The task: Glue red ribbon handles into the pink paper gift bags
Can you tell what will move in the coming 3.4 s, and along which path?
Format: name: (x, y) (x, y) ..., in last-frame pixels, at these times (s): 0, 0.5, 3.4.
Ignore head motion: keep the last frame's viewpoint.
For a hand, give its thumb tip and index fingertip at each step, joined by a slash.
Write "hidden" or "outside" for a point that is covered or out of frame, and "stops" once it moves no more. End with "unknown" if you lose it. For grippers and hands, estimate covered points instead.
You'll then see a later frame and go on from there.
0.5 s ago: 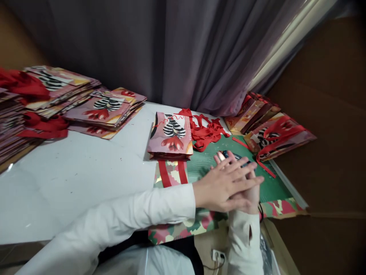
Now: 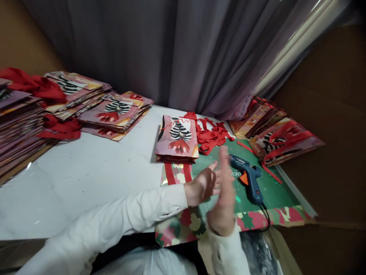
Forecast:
left hand: (219, 164)/(233, 171) (253, 226)/(263, 186) unknown
right hand: (230, 179)/(221, 151) (241, 169)/(229, 159) unknown

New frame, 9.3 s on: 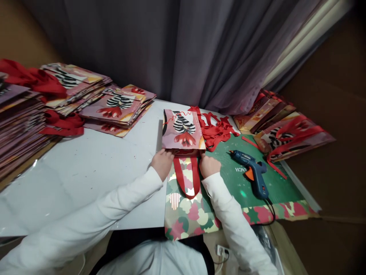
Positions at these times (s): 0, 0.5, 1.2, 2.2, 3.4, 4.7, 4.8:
left hand: (170, 157)/(174, 155) (168, 142)/(167, 147) (170, 144)/(174, 143) (165, 143)/(169, 140) (172, 148)/(177, 147) (162, 142)/(168, 146) (161, 142)/(167, 143)
right hand: (204, 157)/(202, 156) (202, 148)/(199, 146) (201, 148)/(197, 145) (204, 151)/(197, 149) (190, 149)/(186, 150) (203, 146)/(196, 147) (205, 145)/(198, 146)

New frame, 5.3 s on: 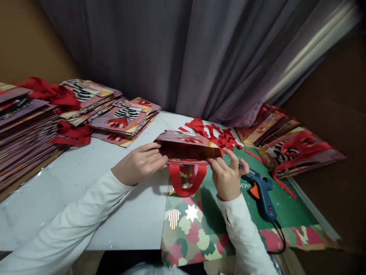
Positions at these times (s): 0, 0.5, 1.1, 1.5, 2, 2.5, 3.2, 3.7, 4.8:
pink paper gift bag with red ribbon handles: (188, 146) (183, 145) (185, 143) (188, 143) (192, 143) (192, 143) (179, 145) (182, 144) (183, 145)
left hand: (168, 161)/(167, 162) (171, 162)/(176, 162) (175, 170)/(174, 159) (162, 151)/(159, 140) (153, 137)/(155, 131) (153, 141)/(155, 133) (177, 167)/(181, 164) (166, 156)/(167, 159) (170, 167)/(179, 165)
right hand: (215, 161)/(208, 161) (201, 171)/(189, 162) (201, 169)/(191, 161) (205, 168)/(194, 159) (207, 167)/(197, 158) (207, 167)/(197, 158) (194, 170)/(184, 161) (204, 164)/(199, 163) (201, 171)/(193, 162)

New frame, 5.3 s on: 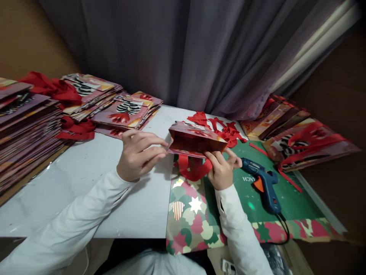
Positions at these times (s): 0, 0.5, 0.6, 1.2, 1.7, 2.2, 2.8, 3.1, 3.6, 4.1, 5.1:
pink paper gift bag with red ribbon handles: (196, 138) (186, 140) (185, 140) (183, 139) (181, 142) (179, 141) (183, 141) (183, 143) (180, 144) (184, 146) (183, 153)
left hand: (163, 152)/(163, 156) (176, 158)/(179, 159) (176, 158)/(180, 157) (178, 160)/(182, 157) (169, 164)/(177, 157) (165, 159)/(167, 158) (167, 155)/(168, 158) (171, 161)/(173, 164) (172, 166)/(170, 169) (166, 162)/(172, 165) (180, 96)/(171, 119)
right hand: (213, 161)/(204, 153) (200, 165)/(191, 158) (198, 164)/(189, 155) (198, 166)/(186, 154) (196, 169)/(185, 159) (201, 161)/(197, 159) (208, 162)/(200, 157) (207, 166)/(198, 163) (203, 169)/(193, 165) (213, 170)/(202, 166) (217, 116)/(211, 132)

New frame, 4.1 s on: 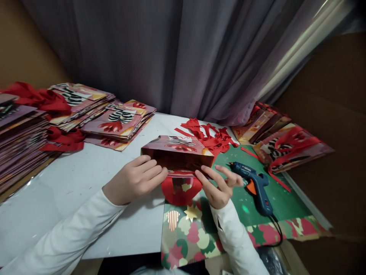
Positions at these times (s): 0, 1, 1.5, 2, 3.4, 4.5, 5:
pink paper gift bag with red ribbon handles: (178, 154) (177, 161) (175, 163) (174, 162) (176, 167) (178, 170) (149, 182)
left hand: (160, 171)/(166, 173) (173, 107)/(165, 128) (182, 148)/(166, 145) (170, 155)/(160, 152) (168, 151)/(141, 152) (176, 152)/(177, 154) (197, 102)/(198, 105)
right hand: (206, 176)/(196, 172) (207, 125)/(203, 140) (189, 153)/(189, 143) (190, 158)/(186, 150) (197, 158)/(207, 164) (200, 153)/(203, 160) (207, 123)/(214, 141)

